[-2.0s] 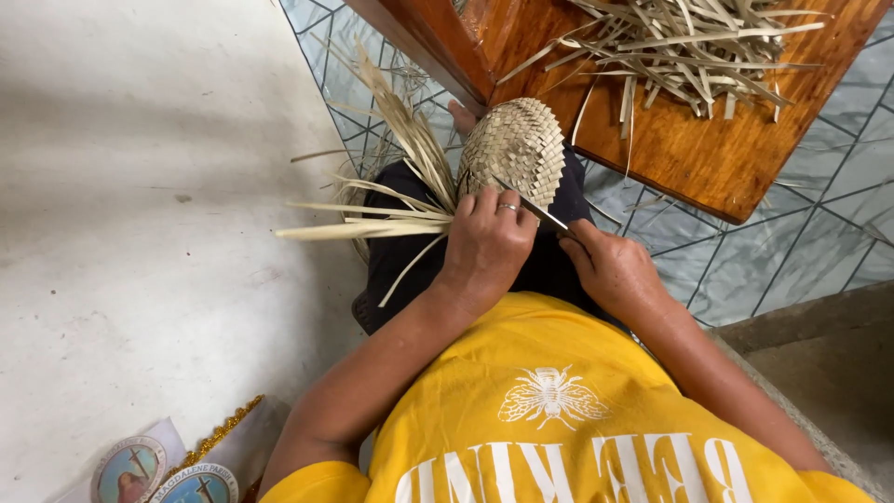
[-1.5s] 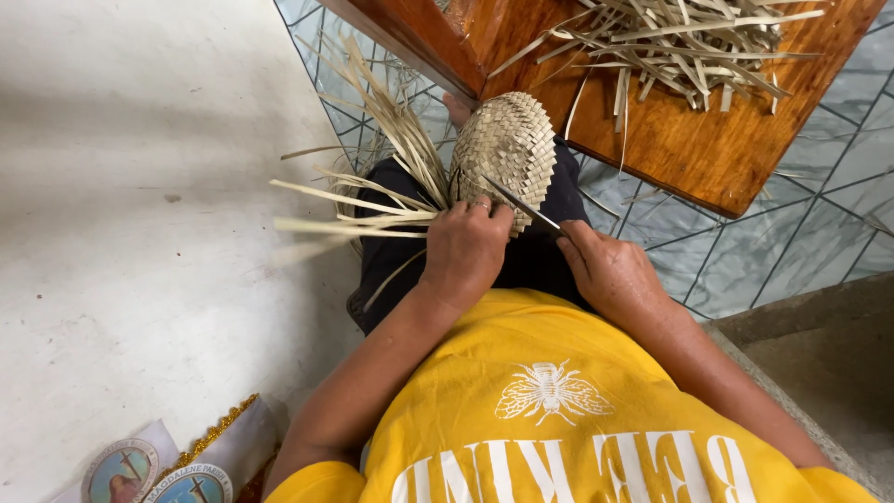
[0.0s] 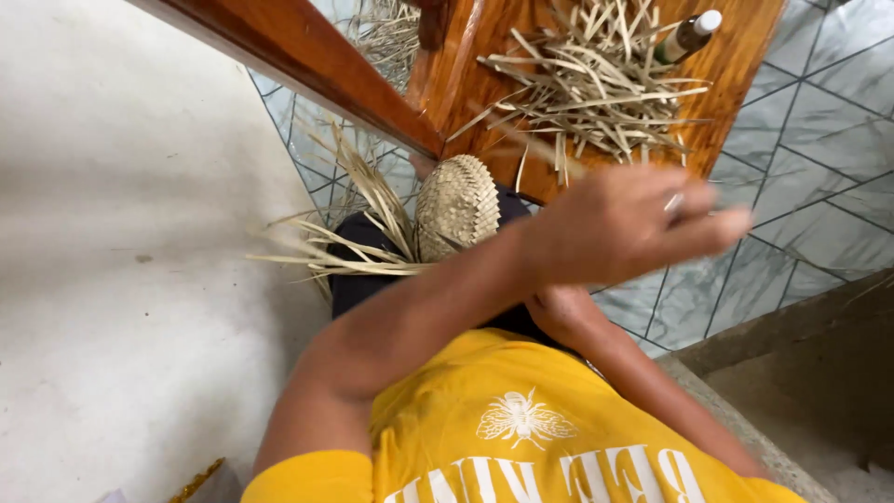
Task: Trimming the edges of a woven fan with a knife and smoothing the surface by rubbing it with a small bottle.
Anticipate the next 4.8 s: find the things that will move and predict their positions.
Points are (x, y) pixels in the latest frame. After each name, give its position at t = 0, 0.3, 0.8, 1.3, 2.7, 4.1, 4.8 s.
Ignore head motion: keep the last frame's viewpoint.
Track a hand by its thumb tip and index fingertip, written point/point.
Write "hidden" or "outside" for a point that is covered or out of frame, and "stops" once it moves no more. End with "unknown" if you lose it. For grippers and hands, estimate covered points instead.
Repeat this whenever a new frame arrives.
woven straw fan: (457, 210) (457, 210) (465, 204) (451, 228) (489, 246) (471, 220) (478, 225)
knife: (455, 245) (557, 238) (520, 200) (496, 204) (500, 237) (465, 244) (534, 251)
palm leaf strip: (524, 140) (552, 129) (593, 113) stops
left hand: (719, 220)/(740, 222) (720, 117)/(720, 113) (444, 263)/(438, 239) (486, 238)/(488, 235) (485, 263)/(475, 259) (513, 270)/(508, 275) (480, 272)/(470, 259)
right hand: (527, 288)/(529, 287) (567, 266)/(577, 262) (518, 247)/(524, 204) (510, 237)/(523, 170) (528, 262)/(534, 260) (518, 273)/(524, 271) (562, 282)/(571, 280)

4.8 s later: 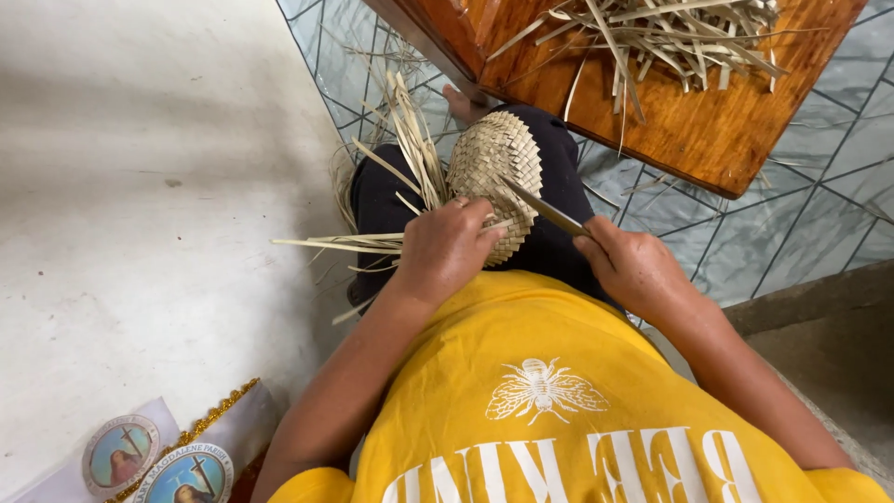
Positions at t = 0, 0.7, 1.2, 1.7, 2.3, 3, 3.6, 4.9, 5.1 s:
woven straw fan: (494, 182) (492, 175) (496, 172) (494, 175) (491, 175) (542, 167) (542, 167) (459, 183) (457, 184)
knife: (553, 214) (540, 223) (546, 225) (540, 226) (534, 227) (556, 211) (575, 197) (505, 184) (526, 179)
palm leaf strip: hidden hidden hidden hidden (362, 273) (536, 104) (569, 65) stops
left hand: (495, 235)/(486, 222) (488, 217)/(487, 222) (527, 217)/(498, 220) (507, 215)/(507, 220) (503, 219)/(502, 220) (768, 157)/(816, 135) (500, 117)/(511, 109) (496, 212)/(497, 228) (502, 206)/(501, 220)
right hand: (582, 246)/(592, 244) (574, 252)/(584, 258) (571, 250)/(581, 256) (570, 250)/(581, 258) (563, 250)/(576, 257) (547, 252)/(541, 233) (580, 231)/(589, 224) (517, 214)/(529, 192) (548, 205)/(560, 208)

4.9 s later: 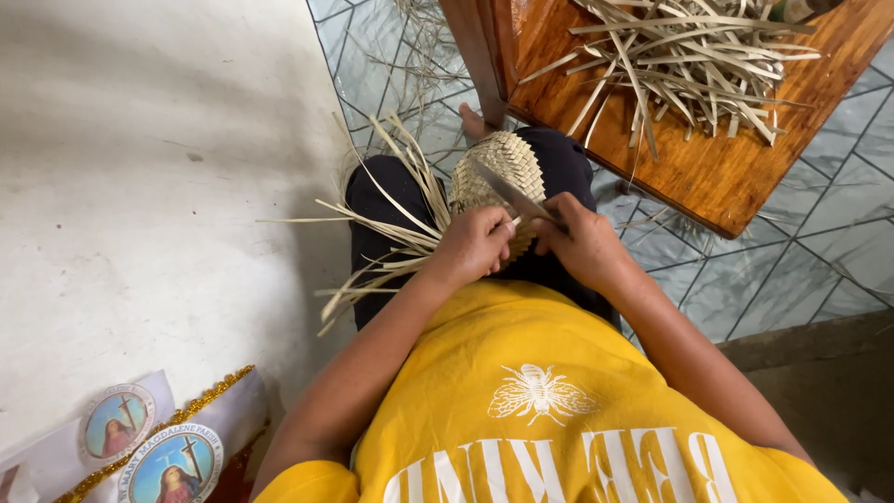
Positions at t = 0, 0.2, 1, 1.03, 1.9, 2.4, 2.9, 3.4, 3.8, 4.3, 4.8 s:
woven straw fan: (497, 193) (495, 194) (493, 190) (492, 190) (522, 191) (522, 191) (504, 186) (510, 187) (509, 186) (512, 187) (511, 180)
knife: (522, 203) (544, 201) (545, 233) (544, 233) (550, 221) (553, 215) (573, 170) (547, 177) (545, 185) (553, 229) (545, 228)
long palm leaf strip: hidden hidden (386, 298) (386, 298) (584, 149) (646, 118) stops
left hand: (511, 227)/(510, 243) (519, 223)/(515, 236) (514, 225)/(508, 241) (514, 225)/(509, 242) outside (486, 160)/(492, 152) (491, 212)/(497, 212) (498, 215)/(494, 219) (523, 212)/(512, 232) (524, 221)/(520, 229) (529, 223)/(530, 226)
right hand: (530, 232)/(544, 213) (562, 228)/(572, 232) (571, 255)/(584, 260) (570, 256)/(584, 260) (556, 257)/(556, 254) (567, 245)/(581, 247) (564, 217)/(569, 190) (541, 224)/(554, 209) (540, 228)/(564, 215) (577, 255)/(594, 257) (565, 252)/(580, 257)

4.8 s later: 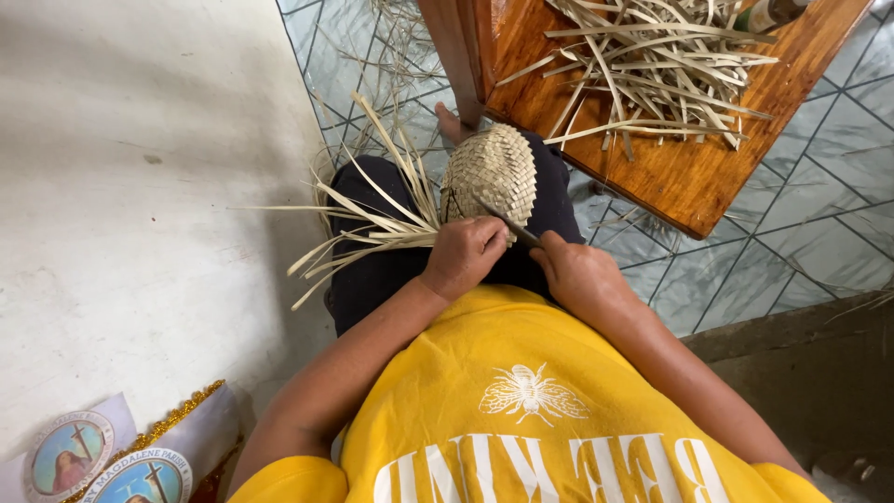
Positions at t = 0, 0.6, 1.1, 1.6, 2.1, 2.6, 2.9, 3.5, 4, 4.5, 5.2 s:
woven straw fan: (489, 182) (483, 145) (490, 186) (494, 186) (476, 182) (496, 190) (494, 186) (491, 182) (516, 217) (516, 217) (467, 194)
knife: (520, 231) (542, 231) (549, 164) (530, 175) (495, 191) (524, 205) (519, 233) (518, 229) (479, 216) (575, 209) (491, 190)
left hand: (505, 226)/(506, 229) (755, 51)/outside (481, 218)/(461, 220) (503, 210)/(472, 230) (475, 216)/(478, 218) (499, 237)/(491, 238) (501, 234)/(493, 232) (497, 223)/(490, 231) (758, 225)/(791, 222) (588, 118)/(579, 115) (484, 221)/(482, 219)
right hand: (539, 255)/(553, 259) (552, 252)/(559, 264) (538, 212)/(548, 189) (518, 219)/(535, 189) (497, 230)/(511, 200) (542, 235)/(558, 234) (547, 261)/(563, 266) (541, 260)/(559, 267) (536, 268)/(535, 271) (566, 242)/(565, 235) (501, 228)/(520, 183)

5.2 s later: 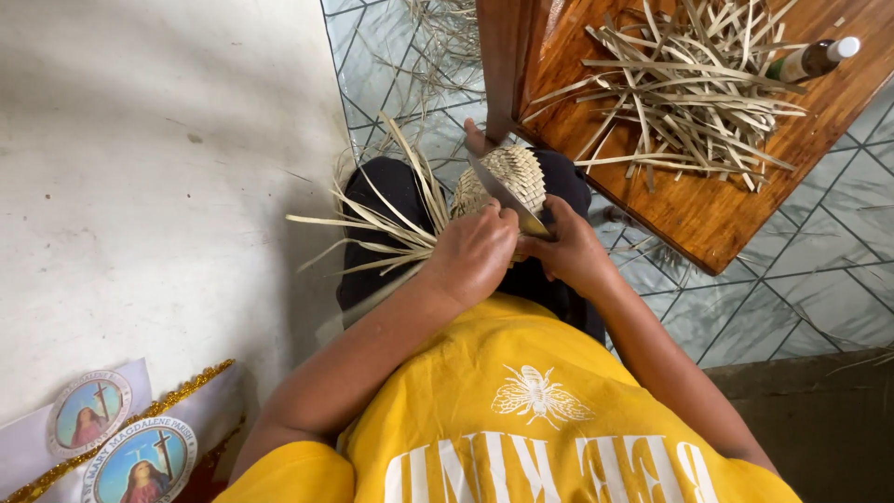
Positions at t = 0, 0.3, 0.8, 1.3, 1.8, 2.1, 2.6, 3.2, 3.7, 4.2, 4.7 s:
woven straw fan: (500, 198) (506, 203) (513, 196) (507, 190) (512, 201) (520, 189) (525, 187) (525, 190) (517, 193) (513, 194) (522, 186)
knife: (511, 204) (543, 200) (540, 240) (529, 244) (556, 208) (528, 203) (525, 201) (527, 211) (545, 234) (538, 244) (514, 218)
left hand: (502, 233)/(501, 231) (516, 241)/(504, 238) (519, 232)/(515, 234) (529, 234)/(521, 233) (499, 240)/(487, 226) (509, 225)/(514, 214) (498, 207)/(511, 196) (521, 225)/(497, 235) (521, 225)/(516, 229) (517, 226)/(512, 232) (592, 262)/(596, 267)
right hand: (517, 242)/(540, 201) (535, 236)/(555, 216) (564, 274)/(579, 281) (538, 262)/(552, 268) (549, 248)/(559, 236) (527, 238)/(547, 222) (523, 234)/(546, 209) (529, 244)/(542, 225) (562, 269)/(571, 264) (559, 276)/(564, 273) (555, 282)/(547, 266)

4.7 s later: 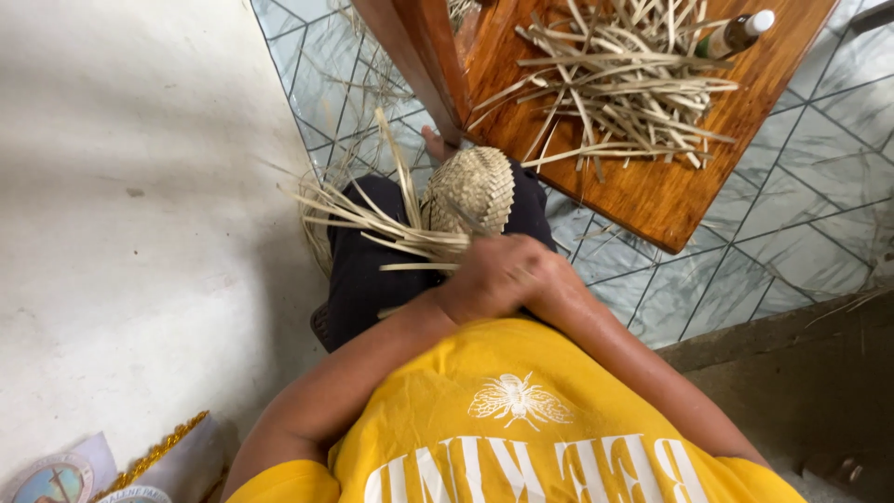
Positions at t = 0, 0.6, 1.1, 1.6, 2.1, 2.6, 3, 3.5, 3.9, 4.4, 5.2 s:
woven straw fan: (469, 196) (469, 196) (467, 215) (458, 226) (438, 229) (450, 220) (462, 223) (459, 224) (455, 223) (460, 222) (471, 216)
knife: (472, 226) (503, 222) (532, 219) (501, 211) (489, 212) (511, 226) (515, 238) (509, 248) (470, 233) (508, 231) (514, 258)
left hand: (543, 261)/(549, 265) (663, 153)/(733, 140) (453, 272)/(433, 238) (477, 244)/(457, 254) (465, 231)/(469, 236) (483, 229)/(482, 230) (485, 240)/(481, 251) (481, 247)/(477, 252) (496, 257)/(498, 255) (479, 247)/(465, 248) (480, 256)/(475, 248)
right hand: (521, 282)/(512, 267) (500, 290)/(506, 284) (531, 254)/(533, 248) (498, 244)/(509, 219) (491, 242)/(496, 219) (526, 255)/(537, 253) (537, 266)/(545, 264) (536, 276)/(549, 278) (508, 264)/(517, 263) (520, 257)/(534, 264) (540, 289)/(553, 295)

